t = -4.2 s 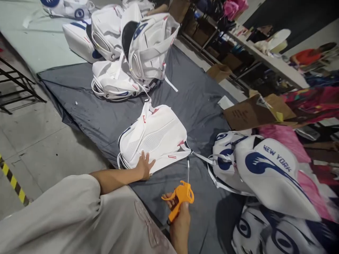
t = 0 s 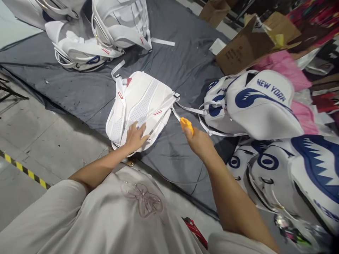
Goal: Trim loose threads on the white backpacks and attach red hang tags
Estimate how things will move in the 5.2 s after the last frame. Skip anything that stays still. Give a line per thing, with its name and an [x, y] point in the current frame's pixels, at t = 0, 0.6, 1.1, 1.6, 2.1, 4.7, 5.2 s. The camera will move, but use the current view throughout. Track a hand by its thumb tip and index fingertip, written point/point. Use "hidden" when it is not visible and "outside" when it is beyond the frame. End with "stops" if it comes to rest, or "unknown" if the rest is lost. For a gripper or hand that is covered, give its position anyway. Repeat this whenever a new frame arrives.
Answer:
orange air blow gun: [186, 126] [159, 157] [156, 152] [153, 147] [151, 178] hidden [175, 146]
white shark-print backpack: [141, 111] [142, 108] [143, 108] [143, 107] [145, 108] [160, 126] [150, 118]
left hand: [146, 133]/[142, 122] [111, 116]/[113, 120] [119, 114]/[122, 122] [118, 112]/[125, 120] [122, 112]/[129, 120] [164, 150]/[166, 153] [159, 124]/[160, 125]
right hand: [182, 131]/[184, 137] [157, 163]/[161, 166] unknown

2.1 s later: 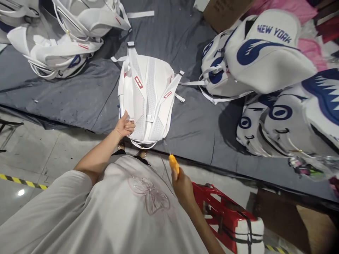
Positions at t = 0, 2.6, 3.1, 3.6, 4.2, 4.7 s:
orange air blow gun: [174, 164] hidden [188, 128] [168, 143] [174, 133] [209, 144]
white shark-print backpack: [147, 99] [171, 113] [158, 108] [160, 110] [167, 107] [170, 106]
left hand: [125, 111]/[135, 117] [184, 136]/[185, 138] [170, 111]/[171, 112] [173, 111]/[173, 111] [174, 107]/[172, 107] [174, 105]/[171, 104]

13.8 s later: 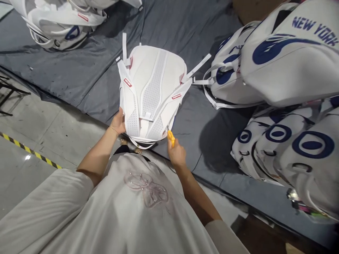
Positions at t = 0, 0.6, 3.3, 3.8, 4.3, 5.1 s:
orange air blow gun: [171, 138] [174, 148] hidden [166, 131] [142, 124] [164, 141]
white shark-print backpack: [150, 95] [152, 95] [135, 87] [130, 81] [138, 80] [146, 72]
left hand: [119, 105]/[135, 109] [121, 107]/[137, 110] [145, 94]/[148, 97] [143, 80]/[144, 85] [151, 78]/[149, 83] [149, 78]/[150, 82]
right hand: [167, 142]/[170, 143] [175, 154]/[176, 156] unknown

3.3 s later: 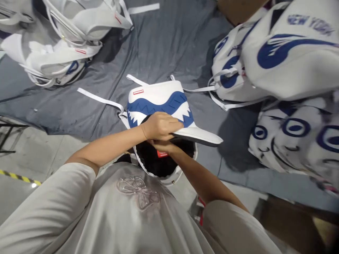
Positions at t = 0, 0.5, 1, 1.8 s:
orange air blow gun: hidden [192, 151] [160, 144] [198, 168]
white shark-print backpack: [162, 123] [155, 119] [165, 117] [170, 107]
left hand: [177, 132]/[178, 131] [172, 118]/[171, 121] [180, 115]/[177, 119] [175, 113]/[176, 115]

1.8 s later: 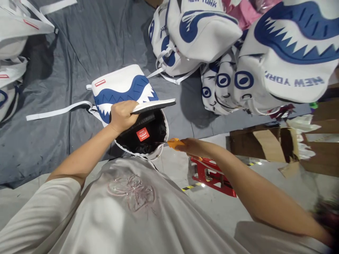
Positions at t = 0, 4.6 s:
white shark-print backpack: [19, 27] outside
left hand: [137, 110]/[138, 111] [24, 46]/[19, 48]

